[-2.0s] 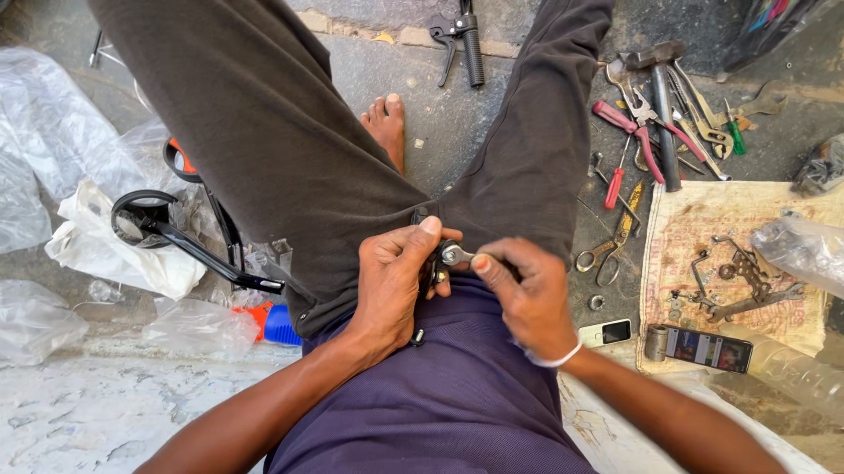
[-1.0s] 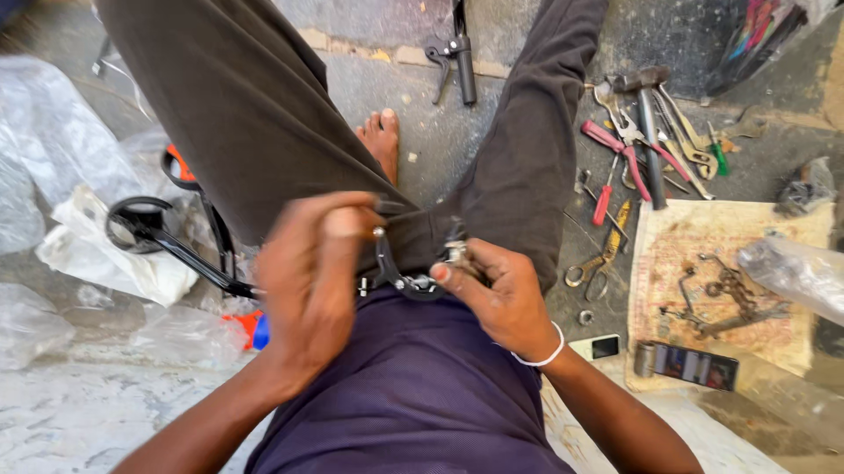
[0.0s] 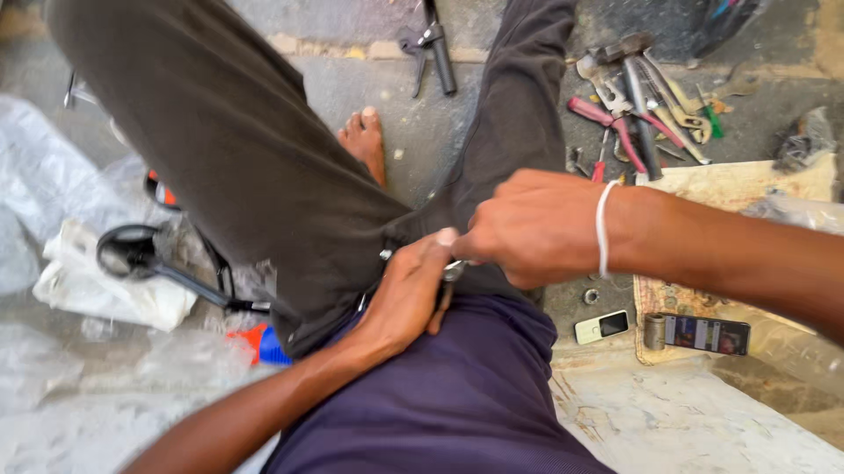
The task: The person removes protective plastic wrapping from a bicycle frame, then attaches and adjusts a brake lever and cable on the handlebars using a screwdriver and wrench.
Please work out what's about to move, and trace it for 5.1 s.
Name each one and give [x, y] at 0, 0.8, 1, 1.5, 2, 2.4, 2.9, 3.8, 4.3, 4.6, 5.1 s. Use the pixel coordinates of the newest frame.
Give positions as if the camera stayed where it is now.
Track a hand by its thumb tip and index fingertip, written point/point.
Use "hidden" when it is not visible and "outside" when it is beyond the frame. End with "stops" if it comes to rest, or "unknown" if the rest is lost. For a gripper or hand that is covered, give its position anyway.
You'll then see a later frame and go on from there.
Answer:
black brake caliper: [442, 276] [432, 248] [434, 250] [435, 246] [435, 247] [436, 256] [438, 257] [440, 257] stops
small steel wrench: [462, 262] [463, 229] [468, 232] [474, 225] [476, 194] [463, 183] [478, 252] [457, 225] [481, 243] [462, 221] [461, 227]
left hand: [443, 226]/[472, 255] [416, 224]/[446, 218] [425, 232]/[450, 216] [415, 200]/[454, 212] [408, 201]/[449, 215] [415, 205]/[449, 230] [418, 209]/[456, 223] [416, 210]/[451, 236] [416, 213]/[456, 231] [423, 214]/[456, 238] [427, 219]/[459, 239]
right hand: [502, 264]/[461, 253] [452, 237]/[450, 222] [455, 238]/[453, 222] [452, 242]/[457, 223] [497, 212]/[485, 193] [487, 235]/[459, 215] [482, 266]/[478, 257] [497, 230]/[464, 213] [489, 245]/[479, 242] [506, 227]/[470, 212] [494, 237]/[477, 214]

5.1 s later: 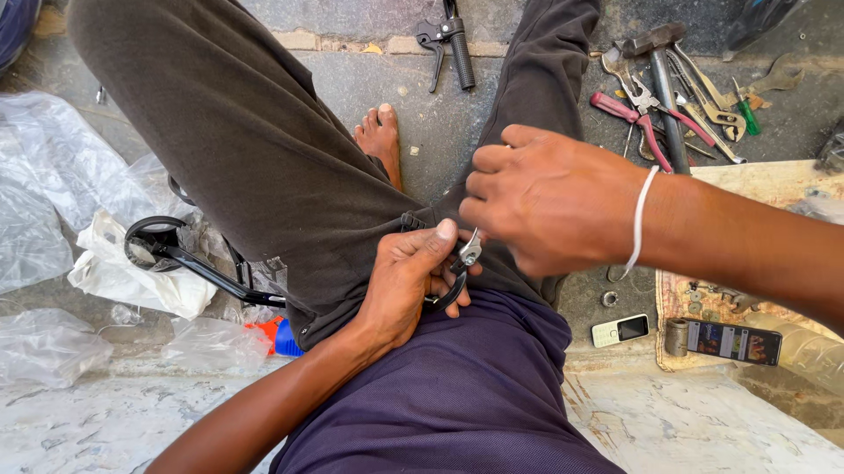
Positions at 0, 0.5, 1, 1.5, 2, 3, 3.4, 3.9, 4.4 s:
black brake caliper: [456, 270] [449, 265] [449, 271] [425, 275] [389, 147] outside outside outside outside
small steel wrench: [476, 234] [496, 242] [479, 237] [646, 93] hidden hidden hidden hidden hidden
left hand: [442, 226]/[474, 246] [425, 222]/[464, 235] [433, 225]/[469, 242] [426, 249]/[444, 243] [389, 143]/[409, 145] outside outside outside outside
right hand: [509, 245]/[492, 222] [497, 247]/[502, 236] [488, 254]/[493, 229] [632, 117]/[627, 140] [617, 73]/[617, 57] outside outside outside outside

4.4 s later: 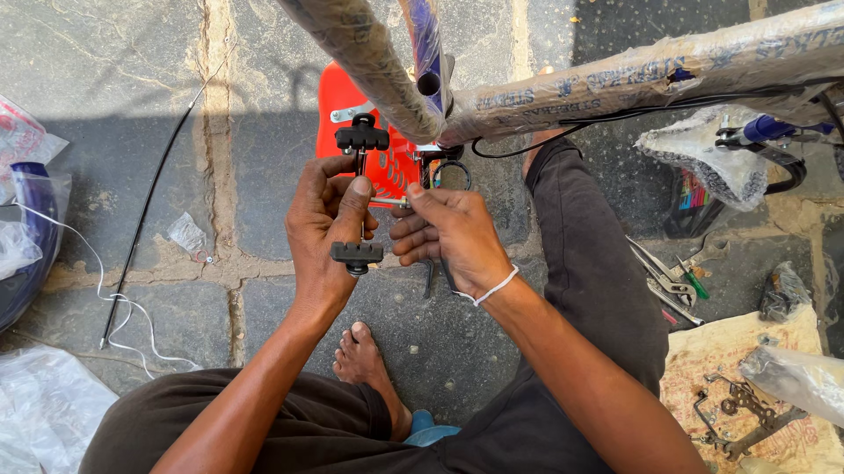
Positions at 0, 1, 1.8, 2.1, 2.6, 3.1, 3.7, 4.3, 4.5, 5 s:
black brake caliper: [360, 195] [364, 201] [372, 66] [384, 62] [407, 49] [378, 55] [383, 57] [386, 58] [393, 38] [446, 30]
small metal nut with washers: [407, 201] [422, 225] [451, 214] [442, 204] [455, 193] hidden hidden hidden hidden hidden
left hand: [367, 181]/[358, 168] [372, 190]/[362, 177] [380, 56]/[374, 63] [391, 54]/[381, 55] [413, 56]/[402, 56] [380, 49]/[389, 58] [387, 49]/[395, 54] [401, 51]/[399, 53] [411, 45]/[394, 42] [454, 55]/[412, 27]
right hand: [417, 190]/[402, 196] [423, 211]/[403, 198] [452, 211]/[440, 204] [448, 201]/[439, 199] [459, 190]/[450, 185] [497, 60]/[501, 46] [435, 82]/[437, 57] [443, 78]/[445, 62] [445, 84]/[442, 63] [480, 61]/[482, 45]

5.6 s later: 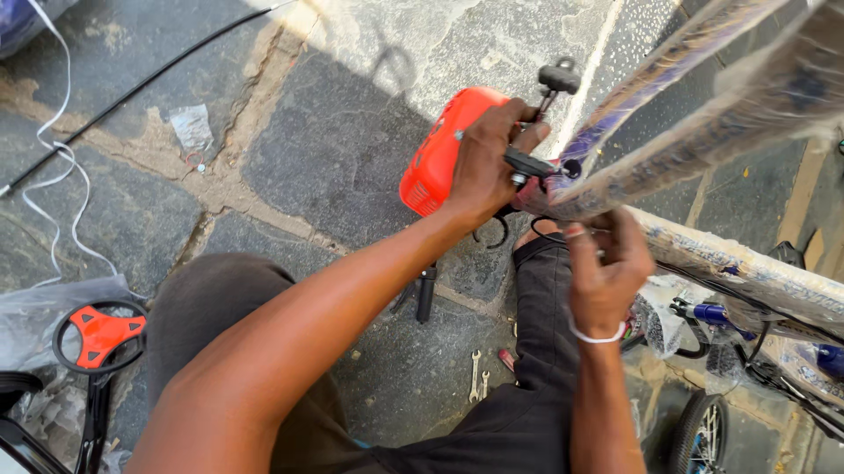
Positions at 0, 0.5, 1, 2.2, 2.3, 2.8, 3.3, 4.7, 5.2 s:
black brake caliper: [538, 125] [560, 143] [601, 136] [619, 143] [614, 145] [615, 148] [600, 148] [644, 166] [623, 186]
left hand: [546, 126]/[533, 122] [500, 138]/[492, 134] [503, 112]/[490, 116] [502, 95]/[491, 94] [501, 95]/[489, 96] [500, 99]/[487, 99] [491, 100]/[473, 102] [522, 105]/[501, 109] outside
right hand: [576, 219]/[583, 211] [512, 207]/[555, 186] [501, 205]/[552, 177] [511, 212]/[555, 177] [511, 213]/[555, 178] [515, 212]/[552, 180] [514, 209]/[551, 179] [516, 211]/[548, 176] [524, 288]/[510, 259]

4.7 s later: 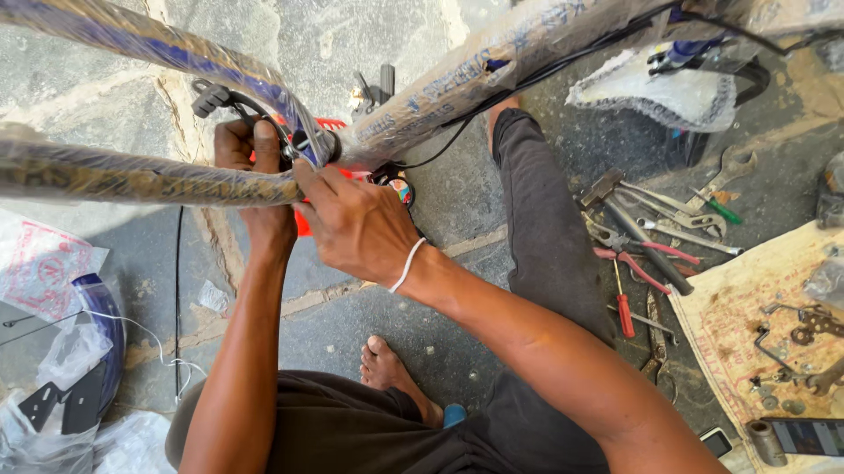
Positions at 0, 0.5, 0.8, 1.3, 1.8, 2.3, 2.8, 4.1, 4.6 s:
black brake caliper: [257, 116] [259, 148] [259, 167] [261, 197] [261, 197] [261, 197] [261, 197] hidden [263, 86]
blue mudguard in plastic wrap: [105, 336] [105, 336] [105, 336] [105, 336] [105, 336] [105, 336] [62, 458] outside outside
white string: [169, 359] [169, 359] [169, 359] [189, 333] [247, 319] outside outside hidden hidden
left hand: [262, 117]/[267, 129] outside outside [212, 342]/[188, 346] [254, 328]/[259, 325] [125, 320]/[100, 325] [107, 456]/[102, 453] [238, 163]/[262, 155] [305, 142]/[302, 119]
right hand: [307, 200]/[304, 153] [422, 226]/[404, 209] [474, 251]/[467, 253] [484, 239]/[483, 232] [524, 223]/[529, 211] [522, 265]/[527, 250] [474, 292]/[478, 279] unknown

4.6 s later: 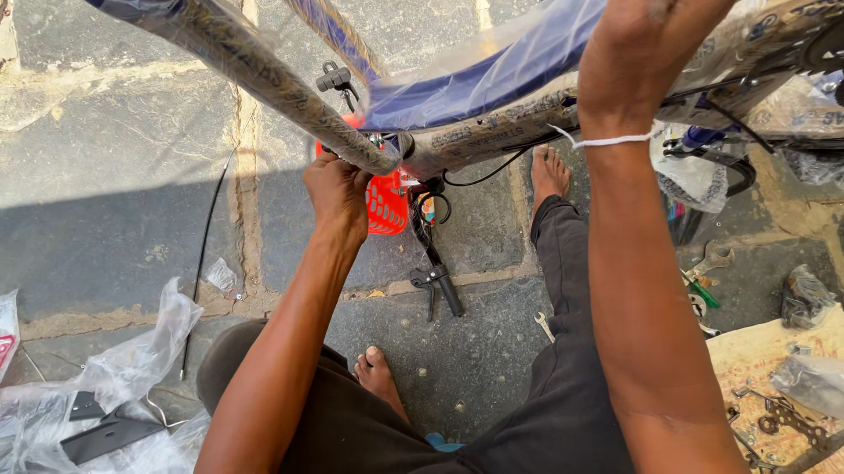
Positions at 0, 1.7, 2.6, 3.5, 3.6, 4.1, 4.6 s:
blue mudguard in plastic wrap: [514, 72] [428, 100] [412, 102] [423, 105] [419, 102] [422, 110] [422, 110]
left hand: [359, 156]/[361, 138] [366, 160]/[361, 144] [319, 78]/[302, 41] [345, 97]/[328, 74] [344, 97]/[330, 75] [340, 100]/[329, 81] [331, 104]/[327, 87]
right hand: outside/[661, 3] [512, 27]/[512, 58] [449, 29]/[465, 68] [456, 46]/[474, 69] [462, 80]/[477, 96] [441, 173]/[439, 159] [424, 140]/[416, 139]

